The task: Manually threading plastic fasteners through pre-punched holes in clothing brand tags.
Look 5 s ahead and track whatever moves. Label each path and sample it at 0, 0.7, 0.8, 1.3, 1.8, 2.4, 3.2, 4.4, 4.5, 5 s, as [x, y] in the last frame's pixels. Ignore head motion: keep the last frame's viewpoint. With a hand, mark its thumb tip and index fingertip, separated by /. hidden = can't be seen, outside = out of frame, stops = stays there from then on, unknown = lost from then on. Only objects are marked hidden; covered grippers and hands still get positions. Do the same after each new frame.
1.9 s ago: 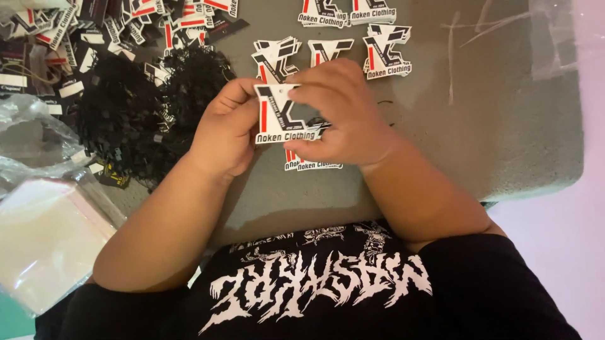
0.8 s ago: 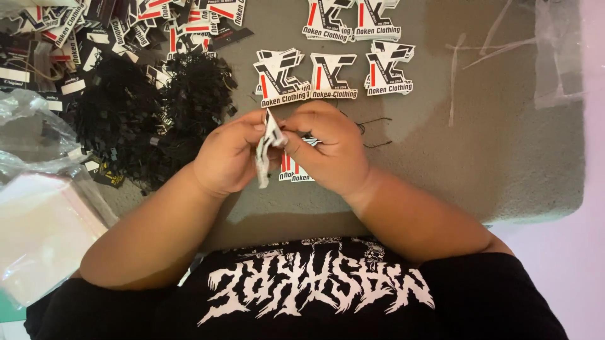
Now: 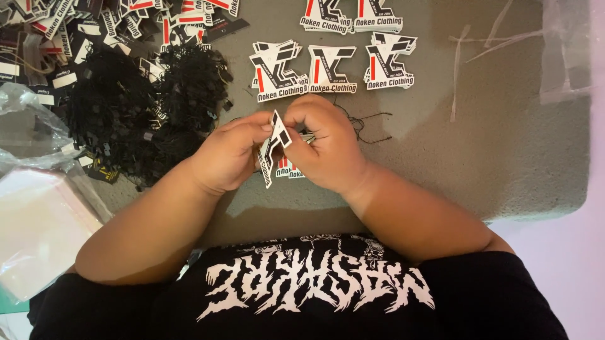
white Noken Clothing logo tag: [274, 145] [264, 145] [264, 146] [272, 146] [274, 138] [286, 140] [291, 140] [309, 146] [309, 147] [306, 151]
stack of logo tags with black strings: [293, 164] [293, 164] [293, 164] [293, 164] [293, 164] [293, 164] [293, 164] [299, 148] stops
thin black string fastener: [285, 127] [280, 132] [281, 130] [282, 128] [280, 123] [310, 105] [304, 126] [317, 102] stops
left hand: [271, 131]/[283, 131] [273, 129]/[275, 140] [275, 129]/[273, 141] [271, 129]/[277, 138] [267, 120]/[270, 140] [274, 122]/[259, 144] [280, 128]/[282, 127] [292, 177]/[284, 121] [289, 183]/[277, 121] [295, 172]/[283, 125]
right hand: [283, 125]/[284, 132] [280, 133]/[280, 143] [282, 130]/[280, 140] [284, 127]/[284, 136] [282, 133]/[277, 116] [351, 69]/[351, 73] [307, 135]/[305, 135] [313, 177]/[312, 122] [312, 177]/[312, 125] [308, 177]/[312, 128]

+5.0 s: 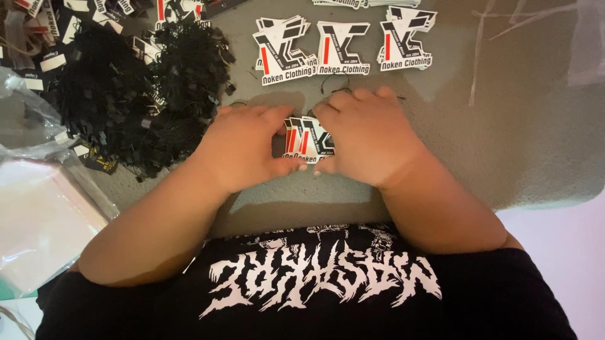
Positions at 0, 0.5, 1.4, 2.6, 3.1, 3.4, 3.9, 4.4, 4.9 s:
white Noken Clothing logo tag: [314, 139] [320, 150] stops
white Noken Clothing logo tag: outside outside outside [334, 111] [283, 109] [275, 112] [278, 103] [176, 55] [248, 76]
bunch of black string fasteners: [189, 70] [180, 59] [165, 64] [183, 77] stops
thin black string fastener: hidden hidden hidden [273, 92] [251, 83] [275, 85] [307, 87] [272, 87] [309, 104]
left hand: [302, 162]/[289, 111] [250, 116]/[237, 92] [233, 101]/[231, 88] [251, 111]/[260, 97] [255, 145]/[286, 109] [266, 110]/[277, 102] [261, 95]/[287, 98] [172, 49]/[188, 71] [235, 67]/[253, 74]
right hand: [316, 167]/[320, 114] [346, 55]/[359, 46] [329, 15]/outside [338, 158]/[311, 97] [284, 130]/[298, 72] [309, 119]/[302, 81] [316, 97]/[306, 99] [314, 88]/[308, 83] [369, 99]/[389, 106]

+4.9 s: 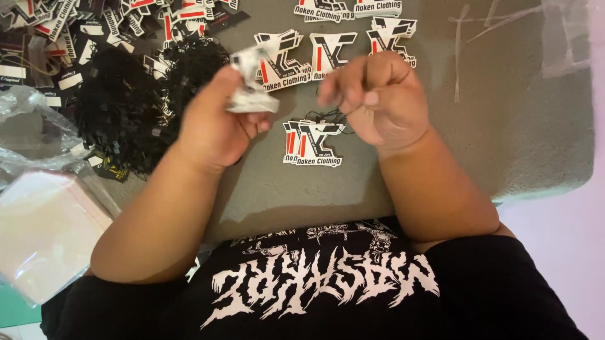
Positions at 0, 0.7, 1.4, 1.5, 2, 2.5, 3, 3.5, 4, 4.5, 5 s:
white Noken Clothing logo tag: [251, 80] [277, 116] [299, 131] [299, 130] [300, 134] [295, 138] [285, 122] [294, 124] [301, 124] [294, 119] [311, 149]
thin black string fastener: [307, 102] [301, 105] [299, 109] [299, 108] [298, 113] [296, 121] [296, 111] [301, 109] [341, 91] [310, 103] [317, 118]
left hand: [239, 74]/[255, 80] [278, 115]/[287, 108] [293, 126]/[303, 129] [292, 126]/[302, 128] [294, 126]/[300, 136] [285, 118]/[294, 135] [287, 112]/[286, 121] [286, 108]/[291, 120] [287, 116]/[286, 123] [281, 111]/[284, 111] [296, 142]/[304, 121]
right hand: [360, 94]/[378, 100] [307, 108]/[307, 99] [302, 110]/[298, 109] [303, 109]/[299, 109] [298, 114]/[297, 118] [297, 116]/[297, 122] [295, 118]/[288, 102] [307, 101]/[299, 99] [386, 46]/[398, 36] [312, 103]/[313, 98] [312, 112]/[330, 117]

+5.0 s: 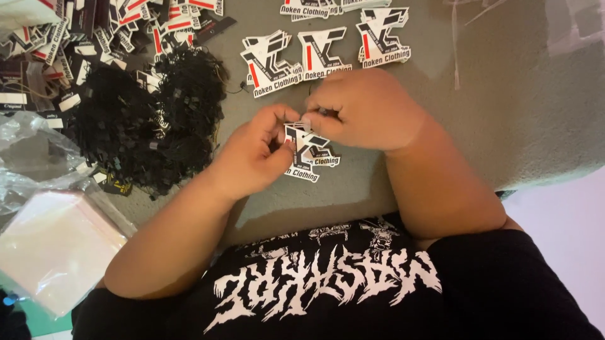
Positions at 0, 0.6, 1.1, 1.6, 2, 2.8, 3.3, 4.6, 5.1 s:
white Noken Clothing logo tag: [302, 151] [307, 143] [311, 138] [313, 142] [313, 143] [305, 147] stops
stack of logo tags with black strings: [318, 151] [312, 151] [309, 142] [308, 143] [307, 144] stops
thin black string fastener: [308, 119] [312, 88] [312, 88] [312, 88] [312, 88] hidden hidden hidden hidden
left hand: [289, 144]/[295, 123] [306, 171]/[302, 112] [299, 168]/[294, 114] [298, 169]/[290, 113] [296, 172]/[287, 114] [256, 118]/[246, 85] [240, 95]/[239, 92] [207, 102]/[195, 73] [164, 88]/[169, 66]
right hand: [301, 113]/[320, 117] [312, 149]/[328, 126] [305, 131]/[319, 118] [309, 152]/[325, 124] [323, 152]/[316, 122] [297, 104]/[301, 89] [283, 110]/[284, 97] [297, 85]/[304, 100] [336, 61]/[337, 71]

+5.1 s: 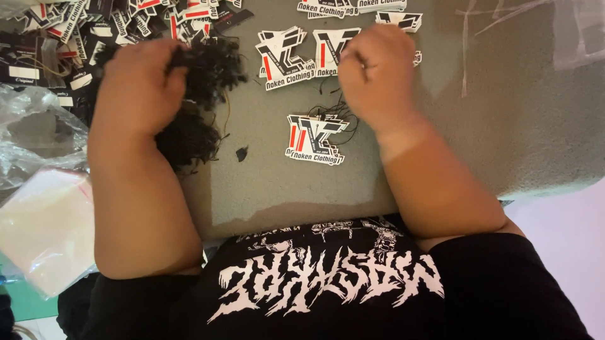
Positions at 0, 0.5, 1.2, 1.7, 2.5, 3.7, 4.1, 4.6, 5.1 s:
white Noken Clothing logo tag: [322, 5] [322, 5] [322, 5] [322, 5] [322, 5] outside outside [286, 116] [286, 108]
thin black string fastener: hidden [278, 110] [279, 117] [273, 120] [264, 87] [271, 88] [271, 88] [265, 98] [269, 141]
left hand: [179, 75]/[186, 55] [255, 97]/[280, 110] [276, 104]/[266, 98] [245, 81]/[242, 69] [260, 83]/[251, 62] [276, 94]/[283, 90] [280, 96]/[284, 91] [268, 106]/[277, 97] [275, 106]/[288, 106]
right hand: [352, 60]/[351, 70] [297, 101]/[299, 104] [282, 128]/[289, 129] [288, 139]/[301, 143] [308, 102]/[320, 106] [318, 21]/outside [323, 12]/outside [298, 135]/[287, 77] [340, 75]/[323, 68]

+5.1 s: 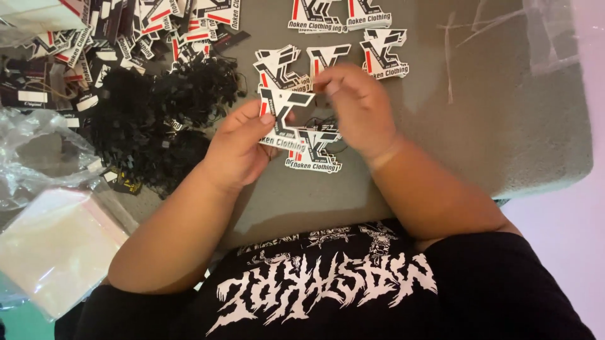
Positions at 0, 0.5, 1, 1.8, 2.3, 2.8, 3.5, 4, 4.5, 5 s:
white Noken Clothing logo tag: [283, 119] [293, 130] [296, 125] [300, 138] [300, 141] [289, 124] [297, 132] [305, 133] [314, 148] [310, 153]
thin black string fastener: [268, 151] [293, 137] [345, 100] [302, 121] [299, 128] [300, 119] [302, 121] [348, 102] [332, 119] [327, 122]
left hand: [271, 118]/[284, 118] [284, 126]/[294, 123] [288, 127]/[298, 125] [293, 127]/[306, 136] [298, 127]/[302, 142] [292, 116]/[288, 128] [294, 124]/[298, 138] [296, 129]/[298, 137] [304, 145]/[305, 134] [244, 103]/[234, 69]
right hand: [331, 87]/[315, 81] [297, 125]/[300, 122] [371, 53]/[379, 55] [303, 122]/[301, 123] [301, 129]/[301, 130] [305, 122]/[296, 108] [309, 116]/[303, 119] [413, 36]/[410, 37] [350, 97]/[350, 106] [340, 97]/[347, 96]

